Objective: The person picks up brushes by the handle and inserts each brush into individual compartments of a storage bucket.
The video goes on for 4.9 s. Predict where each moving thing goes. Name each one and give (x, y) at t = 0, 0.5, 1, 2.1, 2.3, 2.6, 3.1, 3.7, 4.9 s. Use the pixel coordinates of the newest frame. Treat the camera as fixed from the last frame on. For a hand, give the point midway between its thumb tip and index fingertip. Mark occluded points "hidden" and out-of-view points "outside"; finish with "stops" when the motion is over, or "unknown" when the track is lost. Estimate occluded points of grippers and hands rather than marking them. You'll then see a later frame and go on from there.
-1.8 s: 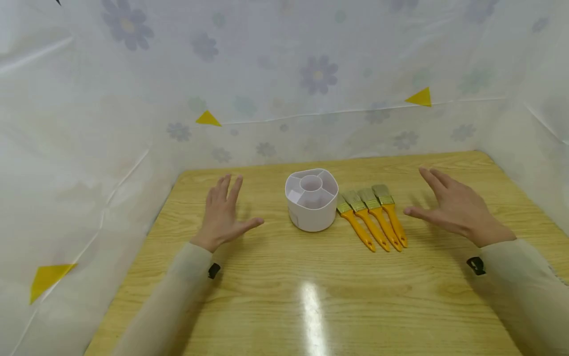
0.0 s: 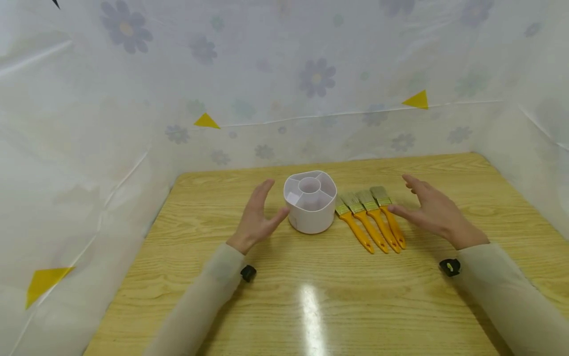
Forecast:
left hand: (284, 194) (289, 190) (291, 189) stops
right hand: (400, 191) (398, 190) (393, 194) (389, 201) (389, 204) (388, 208) (387, 212) (392, 211) (397, 209)

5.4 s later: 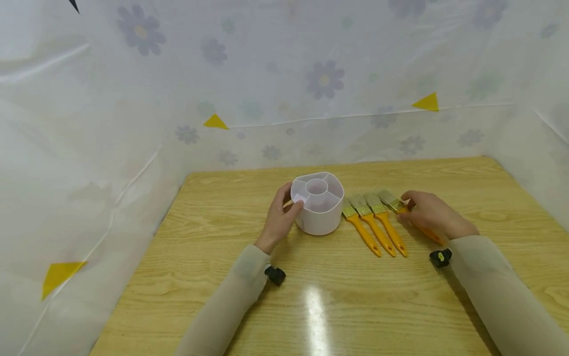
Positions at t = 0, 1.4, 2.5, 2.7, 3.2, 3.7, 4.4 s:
orange-handled paintbrush: (406, 214) (408, 212) (408, 210) (408, 208) (406, 203) (403, 198) (398, 195)
right hand: (401, 208) (400, 207) (400, 203) (400, 201) (398, 196) (397, 192) (392, 188)

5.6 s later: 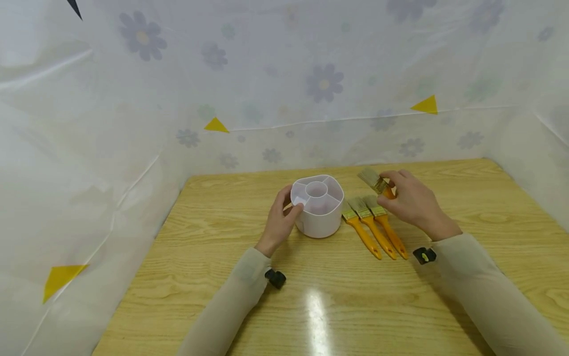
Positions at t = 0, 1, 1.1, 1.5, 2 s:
orange-handled paintbrush: (389, 193) (378, 189) (376, 188) (372, 186) (366, 182)
right hand: (382, 187) (370, 182) (369, 181) (366, 178) (360, 175)

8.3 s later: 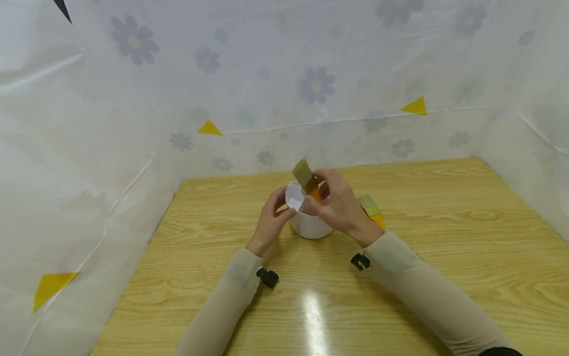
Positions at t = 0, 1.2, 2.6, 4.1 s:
orange-handled paintbrush: (316, 196) (316, 198) (310, 209) (307, 209)
right hand: (312, 186) (309, 191) (317, 192) (357, 180)

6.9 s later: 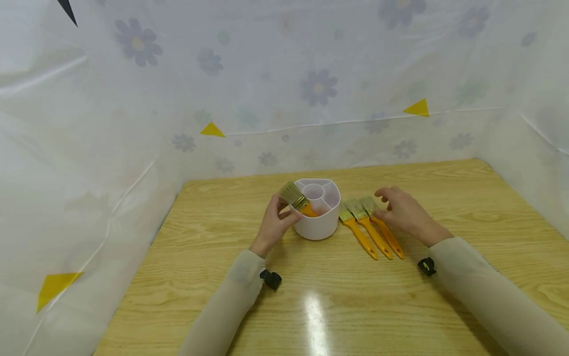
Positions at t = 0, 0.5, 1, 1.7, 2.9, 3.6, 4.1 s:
orange-handled paintbrush: (380, 222) (380, 222) (380, 222) (380, 221) (389, 220) (392, 219) (394, 219)
right hand: (377, 204) (377, 209) (376, 214) (376, 219) (389, 218) (392, 218) (394, 218)

